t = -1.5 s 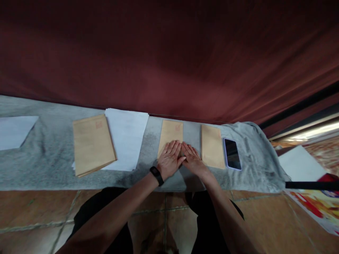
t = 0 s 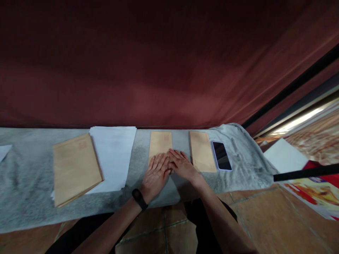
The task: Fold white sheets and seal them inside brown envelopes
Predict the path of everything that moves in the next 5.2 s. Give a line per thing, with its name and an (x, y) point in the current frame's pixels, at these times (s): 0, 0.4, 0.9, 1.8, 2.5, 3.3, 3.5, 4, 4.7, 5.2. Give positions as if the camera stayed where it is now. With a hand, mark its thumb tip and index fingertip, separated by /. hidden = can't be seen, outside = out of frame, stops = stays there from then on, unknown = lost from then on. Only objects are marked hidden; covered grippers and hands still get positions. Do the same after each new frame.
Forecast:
brown envelope: (161, 152) (161, 151) (160, 151) (162, 150) (166, 147) (167, 156) stops
left hand: (168, 169)/(169, 158) (165, 169)/(165, 158) (161, 168)/(155, 154) (162, 161)/(146, 145) (165, 164)/(163, 159) (160, 174)/(159, 167) (158, 174)/(159, 167) (177, 192)/(180, 176) (177, 201)/(179, 180) (178, 207)/(180, 185)
right hand: (170, 164)/(167, 154) (168, 153)/(167, 145) (169, 155)/(169, 147) (162, 173)/(161, 161) (169, 163)/(165, 169) (169, 154)/(171, 144) (169, 151)/(173, 142) (171, 156)/(172, 146) (169, 167)/(166, 157) (157, 160)/(158, 149)

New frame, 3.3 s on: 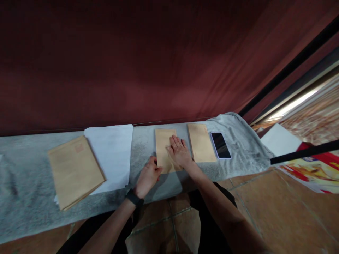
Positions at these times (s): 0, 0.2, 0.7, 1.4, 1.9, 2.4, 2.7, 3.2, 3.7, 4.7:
left hand: (161, 168)/(160, 162) (160, 169)/(160, 162) (180, 184)/(181, 169) (181, 192)/(181, 173) (182, 198)/(183, 177) (180, 198)/(181, 180) (180, 190)/(183, 178) (173, 166)/(173, 156) (175, 153)/(177, 144) (181, 163)/(180, 153)
right hand: (169, 148)/(170, 139) (169, 146)/(171, 137) (171, 151)/(171, 141) (170, 161)/(166, 152) (157, 155)/(157, 145) (161, 168)/(153, 165) (170, 162)/(165, 152) (167, 183)/(162, 170) (172, 176)/(168, 179) (180, 151)/(177, 155)

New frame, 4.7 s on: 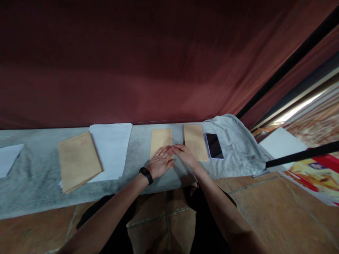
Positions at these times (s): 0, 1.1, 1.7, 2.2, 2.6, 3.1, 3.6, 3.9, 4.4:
left hand: (173, 161)/(174, 151) (165, 172)/(168, 160) (162, 172)/(160, 158) (162, 176)/(161, 160) (161, 176)/(157, 160) (159, 174)/(153, 159) (170, 159)/(163, 147) (169, 155)/(163, 143) (161, 154)/(159, 144)
right hand: (171, 148)/(170, 153) (162, 160)/(164, 150) (165, 149)/(170, 140) (160, 152)/(163, 142) (160, 154)/(166, 143) (163, 152)/(171, 143) (167, 153)/(170, 143) (166, 153)/(170, 143) (168, 152)/(173, 143)

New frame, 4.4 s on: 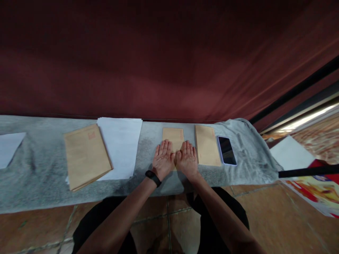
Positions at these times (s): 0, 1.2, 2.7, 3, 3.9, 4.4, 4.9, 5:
left hand: (173, 154)/(170, 143) (173, 162)/(172, 150) (171, 183)/(175, 169) (171, 186)/(175, 171) (169, 187)/(168, 169) (169, 187)/(170, 171) stops
right hand: (180, 153)/(185, 143) (175, 149)/(178, 140) (176, 179)/(179, 165) (180, 181)/(183, 167) (178, 182)/(182, 169) (171, 180)/(172, 167) (177, 179)/(180, 166) (178, 178)/(181, 165)

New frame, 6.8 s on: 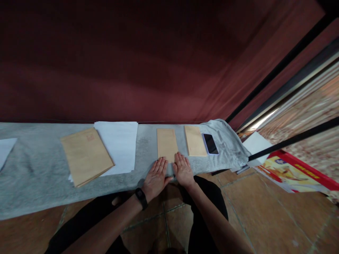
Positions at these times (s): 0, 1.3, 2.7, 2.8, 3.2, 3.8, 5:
left hand: (171, 177)/(168, 162) (169, 178)/(165, 163) (177, 150)/(176, 142) (178, 148)/(176, 140) (177, 148)/(176, 140) (174, 158)/(174, 149) (169, 161)/(167, 149)
right hand: (174, 164)/(176, 155) (175, 171)/(176, 161) (172, 170)/(173, 161) (172, 171)/(173, 161) (173, 171)/(174, 160) (176, 168)/(177, 159) (175, 156)/(177, 157)

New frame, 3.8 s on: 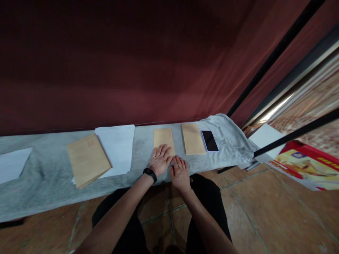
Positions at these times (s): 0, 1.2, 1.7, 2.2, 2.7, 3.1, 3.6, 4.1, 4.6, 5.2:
brown envelope: (164, 144) (163, 143) (161, 141) (161, 143) (163, 138) (186, 132) (191, 137) stops
left hand: (171, 157)/(170, 149) (164, 161)/(162, 149) (157, 155)/(155, 154) (159, 155)/(157, 155) (161, 155)/(160, 153) (158, 151)/(157, 152) (156, 152)/(156, 153) (157, 152)/(157, 153) (157, 152)/(157, 154) (158, 155)/(159, 155)
right hand: (172, 168)/(173, 158) (169, 156)/(172, 157) (168, 154)/(170, 154) (169, 153)/(171, 153) (168, 153)/(170, 154) (188, 145)/(193, 149) (196, 147)/(200, 148) (196, 148)/(200, 148) (199, 147)/(204, 149) (199, 148)/(203, 146)

